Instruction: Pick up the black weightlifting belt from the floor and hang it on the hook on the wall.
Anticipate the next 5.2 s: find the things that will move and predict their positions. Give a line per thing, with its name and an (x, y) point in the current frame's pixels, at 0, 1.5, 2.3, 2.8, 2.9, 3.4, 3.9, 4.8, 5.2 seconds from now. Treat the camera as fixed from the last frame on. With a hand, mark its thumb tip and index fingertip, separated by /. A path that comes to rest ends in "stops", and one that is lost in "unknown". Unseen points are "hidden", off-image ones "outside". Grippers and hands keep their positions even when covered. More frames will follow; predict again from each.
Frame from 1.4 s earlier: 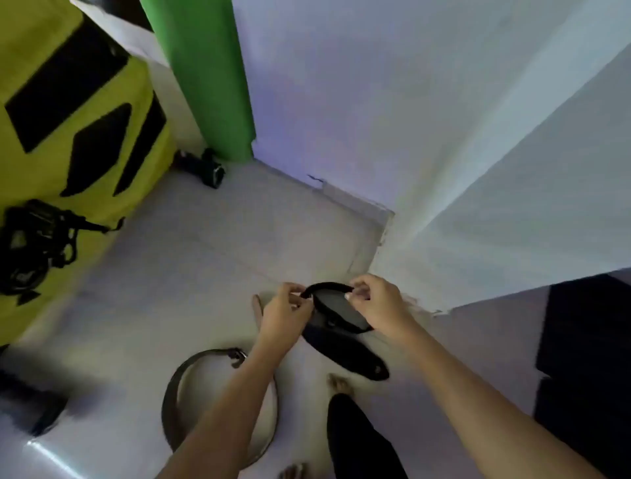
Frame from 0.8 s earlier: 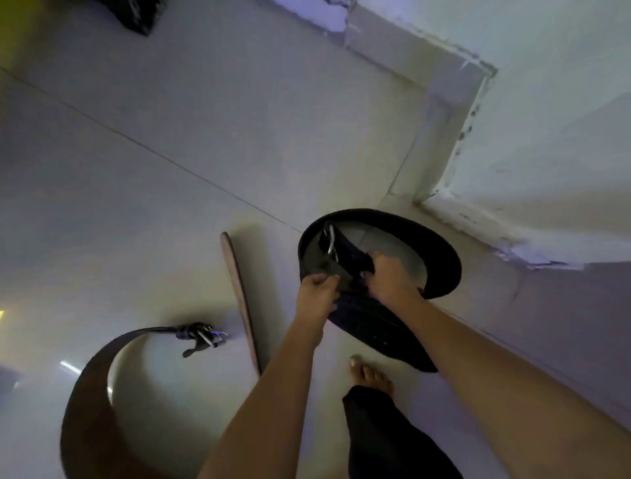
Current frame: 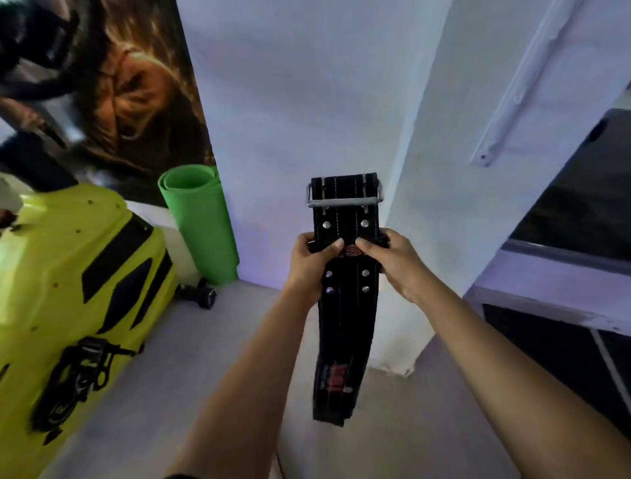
black USI weightlifting belt: (345, 331) outside outside outside outside outside outside outside outside
left hand: (341, 247)/(329, 241) outside unknown

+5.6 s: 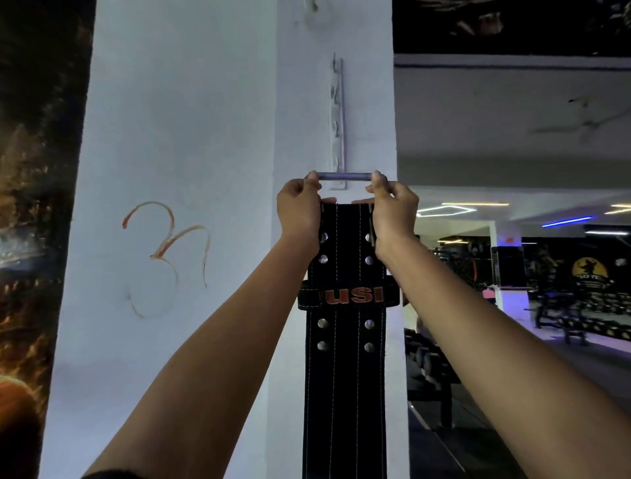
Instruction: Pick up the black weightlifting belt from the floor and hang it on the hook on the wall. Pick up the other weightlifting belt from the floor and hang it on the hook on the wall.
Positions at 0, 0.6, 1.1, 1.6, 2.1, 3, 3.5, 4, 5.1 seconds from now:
black USI weightlifting belt: (345, 395) (347, 299) (343, 306) (336, 342) (340, 378) stops
left hand: (311, 175)/(322, 189) (313, 157)/(320, 167) (316, 169)/(317, 185) (328, 227)/(312, 229) (309, 404)/(285, 380) unknown
right hand: (376, 170)/(363, 188) (357, 153)/(353, 169) (356, 165)/(356, 184) (357, 223)/(359, 232) (341, 404)/(358, 379) unknown

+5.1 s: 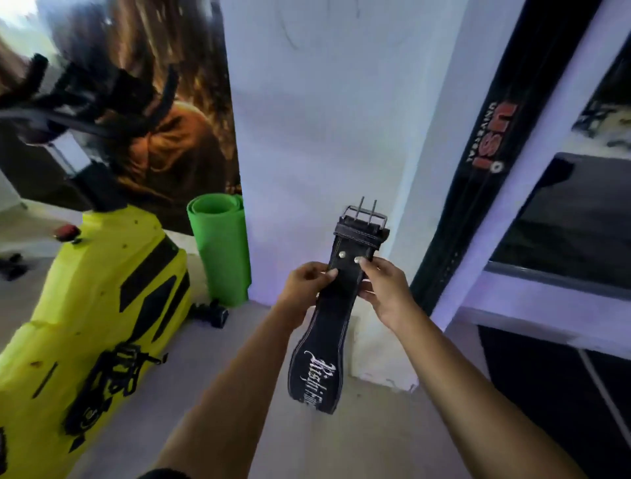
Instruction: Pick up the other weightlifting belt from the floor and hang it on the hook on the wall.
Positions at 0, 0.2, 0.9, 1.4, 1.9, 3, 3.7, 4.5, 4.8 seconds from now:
Rishi Fitness leather weightlifting belt: (320, 351) (377, 327) (585, 243) (548, 210) (536, 197) (557, 224) (559, 200) (562, 190) (578, 167)
left hand: (338, 274)/(333, 275) (402, 230)/(399, 229) (574, 92)/(569, 104) (574, 155)/(574, 153) (525, 202)/(530, 193) outside outside outside outside
right hand: (357, 260)/(353, 261) (424, 214)/(422, 211) (586, 69)/(585, 79) outside outside (568, 171)/(573, 156) (579, 143)/(569, 133) outside outside

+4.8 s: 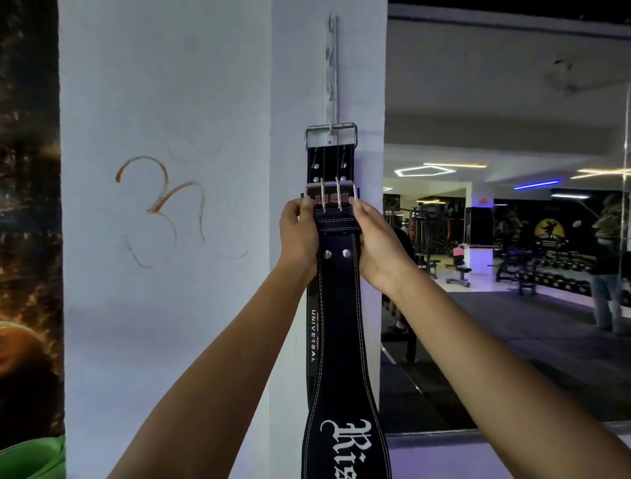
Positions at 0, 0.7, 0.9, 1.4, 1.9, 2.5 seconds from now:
Rishi Fitness leather weightlifting belt: (343, 420) (326, 268) (334, 246) (331, 229) (337, 227) (335, 245)
left hand: (309, 197)/(321, 204) (306, 111)/(312, 116) (313, 91)/(318, 95) (318, 91)/(319, 94) (319, 99)/(319, 107) (330, 144)/(322, 121)
right hand: (351, 204)/(339, 200) (337, 115)/(335, 127) (342, 93)/(341, 106) (342, 92)/(346, 107) (343, 98)/(347, 112) (345, 132)/(349, 132)

